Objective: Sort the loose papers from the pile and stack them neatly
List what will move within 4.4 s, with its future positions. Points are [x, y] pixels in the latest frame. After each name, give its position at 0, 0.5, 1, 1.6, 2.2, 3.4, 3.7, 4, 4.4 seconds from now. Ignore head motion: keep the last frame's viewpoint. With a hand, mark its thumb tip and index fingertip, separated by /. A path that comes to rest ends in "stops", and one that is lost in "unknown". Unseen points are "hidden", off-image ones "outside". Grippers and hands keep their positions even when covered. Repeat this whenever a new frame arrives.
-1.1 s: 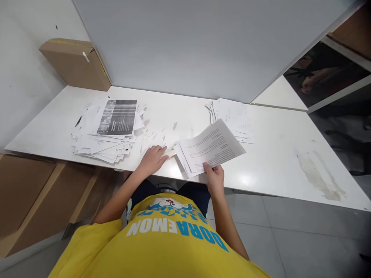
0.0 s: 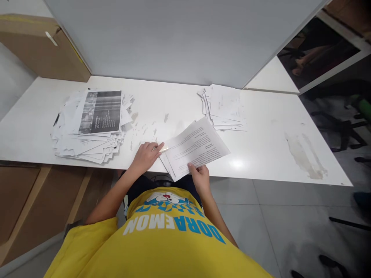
sheaf of densely printed text pages: [194, 148] [199, 142] [227, 106] [219, 105] [224, 104] stops
sheaf of papers with dark cover: [100, 112] [100, 112] [100, 112] [100, 112] [103, 116] [118, 119] [123, 96] [163, 113] [168, 115]
left hand: [160, 152]/[163, 144] [159, 154]/[162, 145] [154, 154]/[160, 146] [143, 151]/[147, 143] [109, 138]/[113, 130] [83, 126]/[85, 122] [88, 120]/[89, 108] [128, 118]/[120, 97] [150, 100]/[120, 65]
right hand: [189, 162]/[189, 164] [202, 155]/[202, 157] [238, 109]/[239, 103] [224, 110]/[222, 103] [169, 128]/[166, 126] [129, 124]/[129, 116] [138, 112]/[140, 103] [176, 121]/[176, 117] [180, 120]/[181, 115]

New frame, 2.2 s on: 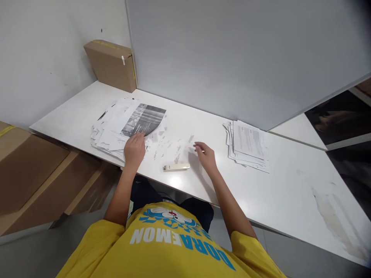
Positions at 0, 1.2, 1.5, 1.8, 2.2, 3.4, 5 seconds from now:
sheaf of papers with dark cover: [143, 120] [152, 126] [168, 109] [197, 132] [202, 135] [193, 137] [205, 138]
left hand: [144, 140]/[147, 134] [129, 125]/[129, 121] [143, 121]/[142, 112] [177, 129]/[173, 111] [205, 120]/[187, 89] [187, 138]/[186, 127] unknown
right hand: [197, 147]/[193, 144] [163, 133]/[165, 126] [179, 125]/[182, 119] [209, 142]/[209, 139] [213, 142]/[214, 138] [209, 147]/[209, 142] [225, 142]/[221, 142]

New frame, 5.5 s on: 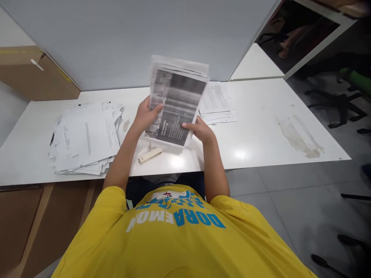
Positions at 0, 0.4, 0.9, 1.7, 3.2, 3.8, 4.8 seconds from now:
sheaf of papers with dark cover: [176, 104] [194, 135] [194, 143] [200, 145] [196, 151] [189, 155] hidden
cream stapler: [150, 155] [149, 154] [154, 152] [155, 152] [154, 152] [157, 152] [157, 159]
left hand: [162, 105]/[159, 99] [160, 144]/[161, 138] [158, 155]/[157, 151] [159, 155]/[157, 152] [157, 154]/[155, 151] [158, 155]/[161, 145] [158, 159]/[162, 151]
right hand: [181, 124]/[179, 118] [192, 150]/[192, 146] [187, 157]/[187, 157] [191, 161]/[192, 159] [189, 162]/[187, 164] [185, 163]/[187, 159] unknown

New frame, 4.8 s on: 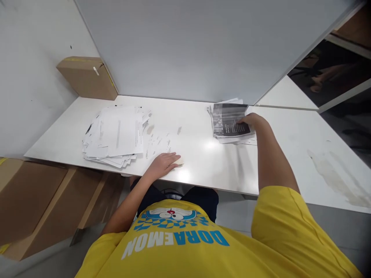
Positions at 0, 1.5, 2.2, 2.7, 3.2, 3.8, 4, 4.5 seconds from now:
sheaf of sparsely printed white pages: [118, 133] [127, 130] [157, 131] [153, 129] [161, 93] [172, 116] [164, 102] [169, 108]
left hand: [177, 164]/[181, 157] [121, 134]/[107, 132] [132, 137]/[124, 130] [126, 127]/[123, 122] [145, 119]/[140, 105] [160, 114]/[159, 110] [151, 104]/[152, 100] [149, 106]/[152, 98]

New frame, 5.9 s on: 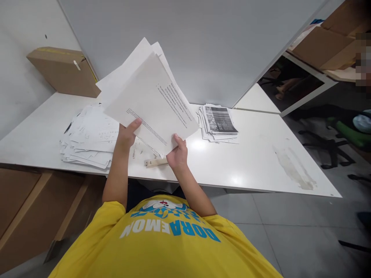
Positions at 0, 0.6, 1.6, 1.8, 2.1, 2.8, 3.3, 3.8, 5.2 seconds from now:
sheaf of sparsely printed white pages: [151, 100] [174, 124] [182, 139] [184, 146] [188, 150] [195, 152] [208, 167] [199, 166] [201, 160]
cream stapler: [156, 162] [156, 162] [156, 162] [156, 162] [156, 162] [156, 162] [156, 162] [165, 159] [166, 158]
left hand: [142, 119]/[131, 99] [141, 109]/[142, 88] [147, 127]/[154, 127] [158, 141]/[160, 139] [164, 146]/[166, 143] [182, 133]/[184, 129] [168, 157]/[169, 150] [168, 162]/[170, 155] [167, 161]/[170, 156]
right hand: [175, 133]/[175, 125] [188, 145]/[194, 134] [195, 145]/[199, 136] [197, 147]/[200, 139] [199, 150]/[201, 142] [213, 153]/[207, 151] [212, 173]/[213, 165] [195, 175]/[201, 168] [193, 173]/[197, 167]

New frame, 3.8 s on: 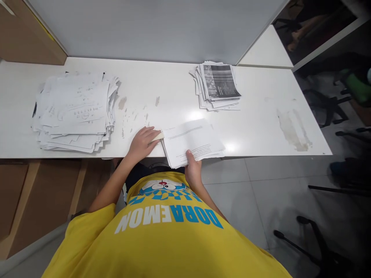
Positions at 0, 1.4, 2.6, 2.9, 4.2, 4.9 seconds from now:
sheaf of sparsely printed white pages: [192, 142] [194, 136] [230, 81] [214, 80] [207, 86] [207, 86]
handwritten white sheets: [77, 103] [77, 103] [77, 103] [77, 103] [77, 103] [104, 109]
left hand: [159, 141]/[161, 133] [158, 140]/[161, 134] [157, 145]/[160, 136] [155, 142]/[160, 133] [92, 128]/[93, 119] [92, 117]/[86, 111]
right hand: [189, 151]/[195, 143] [186, 149]/[191, 142] [230, 93]/[231, 87] [220, 89]/[224, 84] [195, 106]/[197, 93] [119, 108]/[122, 106]

